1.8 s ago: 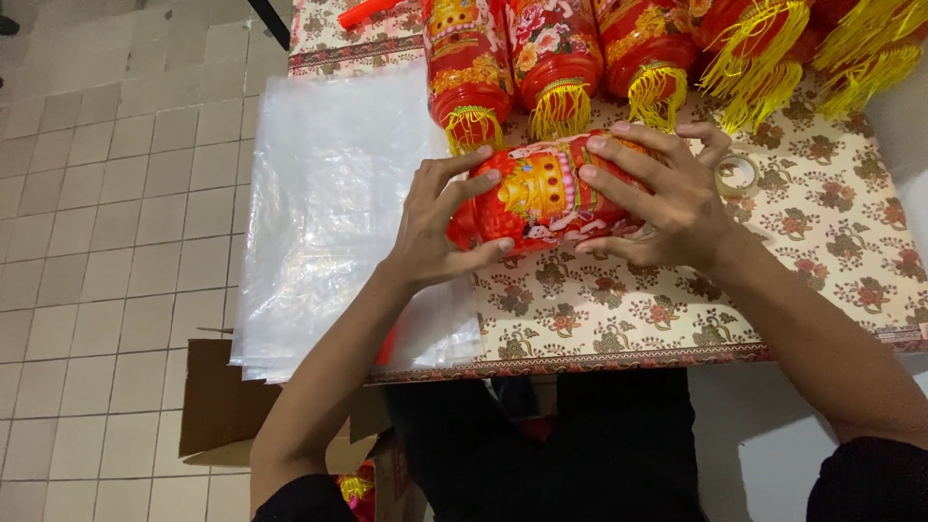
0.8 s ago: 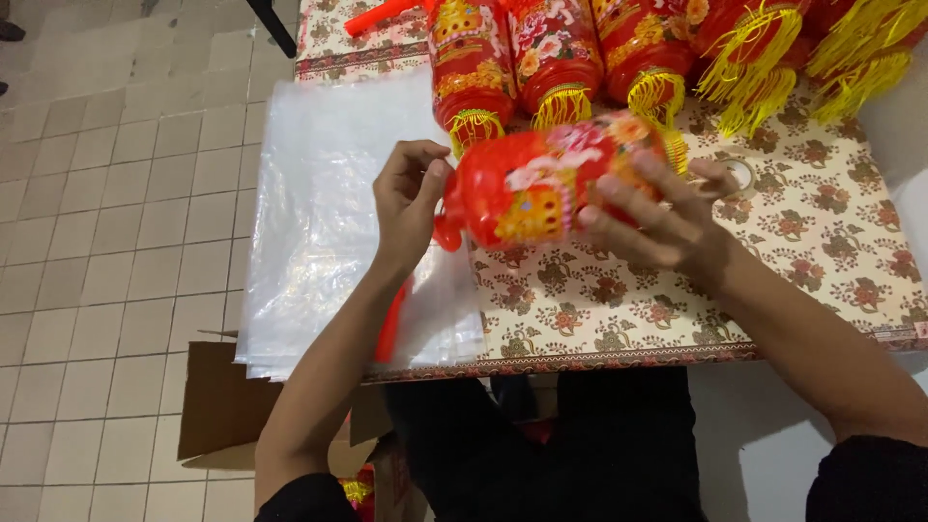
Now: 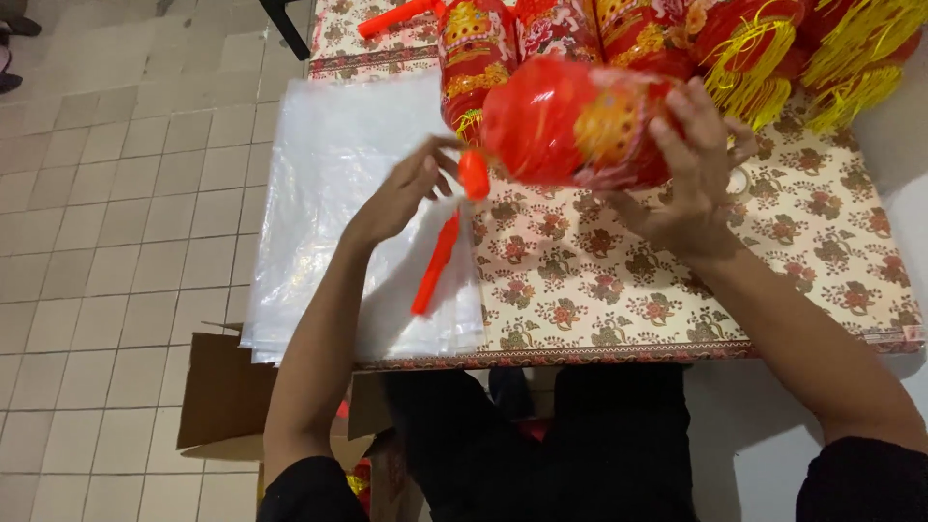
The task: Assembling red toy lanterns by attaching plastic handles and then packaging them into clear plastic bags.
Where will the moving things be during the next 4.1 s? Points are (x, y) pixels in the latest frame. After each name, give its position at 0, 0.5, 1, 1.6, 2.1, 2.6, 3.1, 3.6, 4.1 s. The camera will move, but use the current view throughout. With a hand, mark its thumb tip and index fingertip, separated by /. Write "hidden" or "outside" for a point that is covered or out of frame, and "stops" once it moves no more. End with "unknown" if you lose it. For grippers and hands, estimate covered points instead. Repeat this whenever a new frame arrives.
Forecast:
red toy lantern with yellow tassel: (587, 128) (589, 118) (573, 165) (649, 132) (626, 139) (618, 156) (565, 188) (573, 194) (627, 134)
orange-red plastic handle: (436, 264) (470, 188) (496, 180) (530, 169) (512, 210) (527, 230) hidden hidden hidden
left hand: (435, 155)/(465, 150) (465, 179)/(477, 153) (521, 157)/(534, 127) (511, 153)/(514, 102) (499, 147)/(517, 155) (512, 156)/(530, 158) (492, 162)/(498, 122) (491, 172)/(520, 140) (411, 251)/(415, 231)
right hand: (594, 176)/(659, 117) (647, 172)/(656, 101) (658, 173)/(579, 170) (668, 135)/(586, 151) (663, 142)/(591, 150) (661, 141)/(585, 146) (630, 173)/(557, 180) (638, 194)/(566, 186) (693, 128)/(615, 111)

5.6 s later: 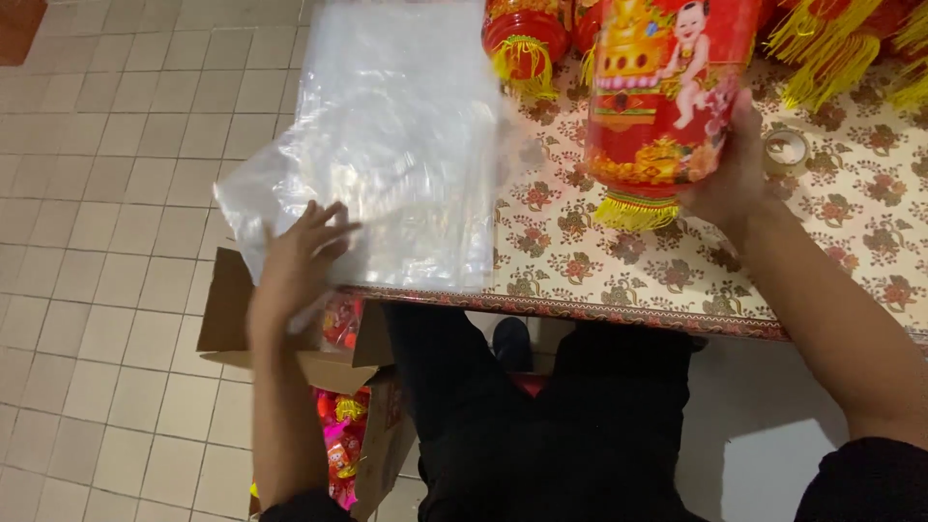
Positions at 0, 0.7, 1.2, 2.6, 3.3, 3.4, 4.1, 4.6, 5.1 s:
red toy lantern with yellow tassel: (667, 94) (663, 92) (699, 196) (593, 227) (554, 200) (552, 203) (456, 181) (454, 172) (454, 172)
clear plastic bag: (370, 188) (381, 209) (407, 211) (480, 191) (462, 219) (459, 223) (505, 241) (528, 216) (534, 222)
left hand: (341, 246)/(361, 224) (520, 237)/(510, 192) (500, 222)/(510, 200) (547, 267)/(571, 247) (540, 318)/(571, 299) (537, 312)/(571, 305) (558, 349)/(608, 350) (492, 274)/(503, 262) (463, 266)/(469, 243)
right hand: (743, 101)/(653, 71) (712, 154)/(686, 47) (803, 215)/(697, 186) (654, 218)/(632, 179) (620, 264)/(653, 188) (600, 264)/(642, 192) (554, 228)/(558, 183) (588, 218)/(596, 193) (640, 217)/(616, 189)

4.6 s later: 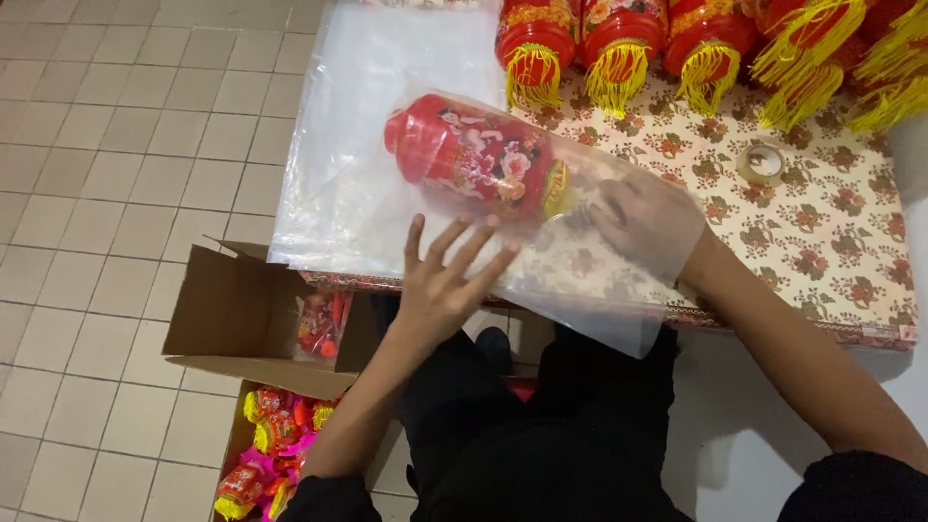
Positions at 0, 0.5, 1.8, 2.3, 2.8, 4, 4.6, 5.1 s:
red toy lantern with yellow tassel: (473, 160) (473, 160) (522, 220) (535, 210) (538, 212) (618, 206) (642, 220) (613, 177)
orange-red plastic handle: hidden hidden hidden hidden hidden hidden (760, 191) (739, 80)
clear plastic bag: (539, 210) (545, 216) (583, 216) (593, 213) (611, 212) (632, 154) (646, 208) (613, 159)
left hand: (501, 266)/(514, 253) (473, 257)/(483, 233) (431, 234)/(432, 220) (445, 221)/(515, 152) (542, 192)/(523, 176) (572, 119)/(565, 164) (568, 166)/(593, 126) (522, 117)/(580, 105)
right hand: (590, 217)/(597, 195) (640, 217)/(616, 192) (729, 202)/(715, 211) (708, 196)/(699, 201) (730, 222)/(762, 201) (746, 178)/(638, 74) (643, 165)/(611, 133) (811, 98)/(661, 43)

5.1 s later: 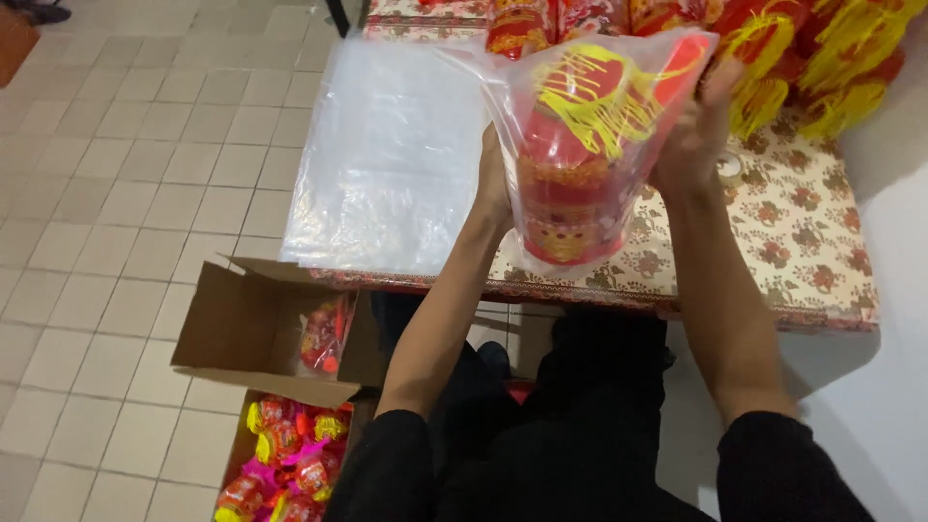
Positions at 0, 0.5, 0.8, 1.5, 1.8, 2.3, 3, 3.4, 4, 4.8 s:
red toy lantern with yellow tassel: (583, 157) (485, 157) (329, 253) (262, 334) (298, 314) (350, 332) (338, 348) (338, 348) hidden hidden
orange-red plastic handle: (679, 70) (541, 69) (392, 184) (260, 286) (308, 299) (359, 326) hidden hidden hidden hidden
clear plastic bag: (583, 142) (481, 158) (334, 266) (262, 340) (293, 320) (346, 337) (334, 349) (334, 349) hidden hidden
left hand: (504, 108)/(556, 103) (373, 144)/(429, 116) (191, 255)/(109, 255) (238, 308)/(210, 304) (294, 308)/(259, 294) (345, 330)/(327, 318) (202, 335)/(204, 322) (369, 159)/(374, 148) (703, 55)/(703, 50) outside
right hand: (728, 75)/(614, 43) (536, 148)/(501, 109) (351, 210)/(324, 188) (245, 310)/(245, 303) (307, 299)/(299, 303) (348, 314)/(348, 329) (238, 306)/(259, 272) (423, 186)/(442, 137) outside outside

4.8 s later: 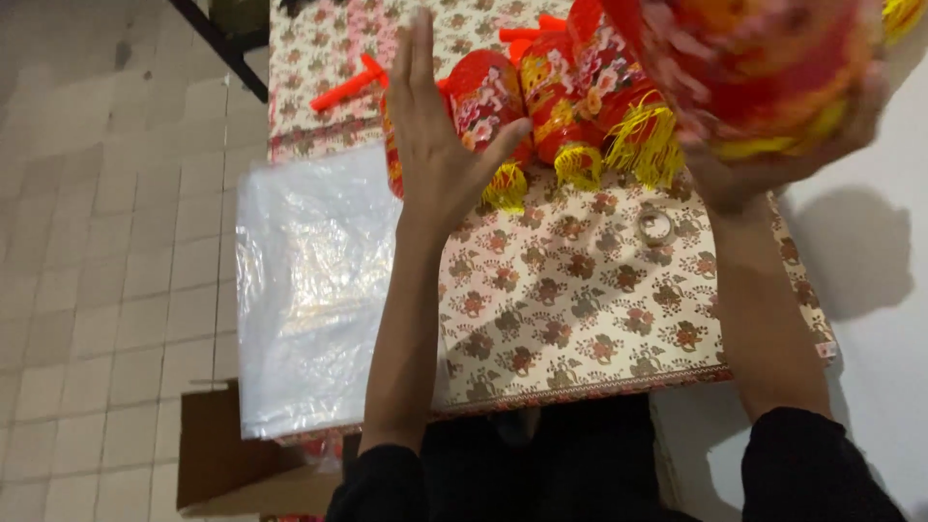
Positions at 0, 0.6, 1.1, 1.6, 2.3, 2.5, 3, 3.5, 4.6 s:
red toy lantern with yellow tassel: (754, 61) (713, 80) (598, 197) (579, 192) (570, 196) stops
orange-red plastic handle: hidden (404, 206) (363, 227) (463, 270) (475, 282) (478, 288) stops
left hand: (531, 118)/(426, 27) (452, 171)/(451, 109) (373, 240)/(389, 207) (474, 284)/(473, 251) (481, 291)/(474, 273) (482, 301)/(477, 278) stops
right hand: (679, 121)/(825, 89) (747, 154)/(764, 94) (659, 193)/(651, 144) (625, 179)/(640, 153) (501, 290)/(494, 269) (495, 290)/(496, 266) (500, 291)/(498, 276) stops

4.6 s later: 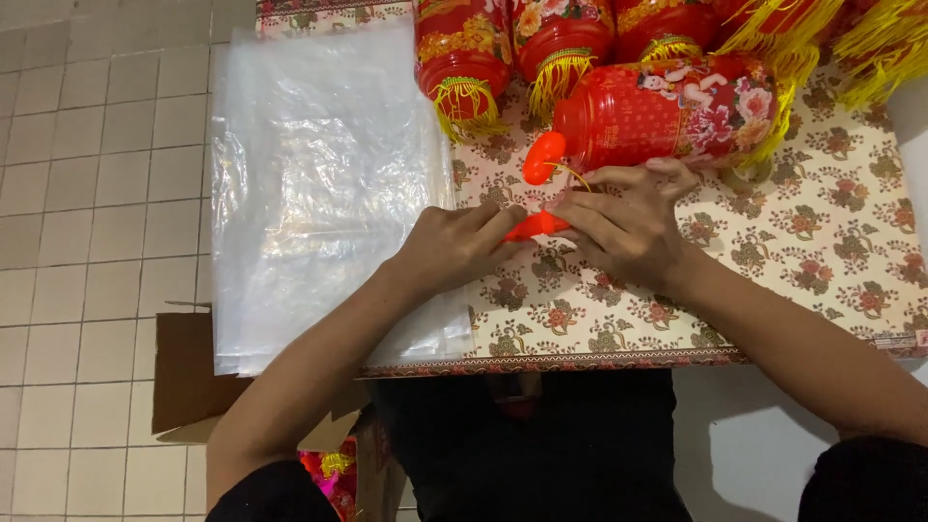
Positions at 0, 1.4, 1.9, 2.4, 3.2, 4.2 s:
red toy lantern with yellow tassel: (671, 113) (671, 113) (662, 117) (610, 122) stops
orange-red plastic handle: (525, 228) (494, 206) (498, 220) (498, 218) (592, 192) (540, 199)
left hand: (527, 246)/(527, 209) (503, 224)/(508, 199) (510, 226)/(505, 205) (502, 214)/(503, 200) (527, 223)/(532, 184) (499, 200)/(488, 161)
right hand: (552, 224)/(553, 208) (569, 210)/(562, 201) (616, 145)/(645, 90) (577, 182)/(589, 119) (593, 195)/(603, 177) (576, 222)/(581, 193)

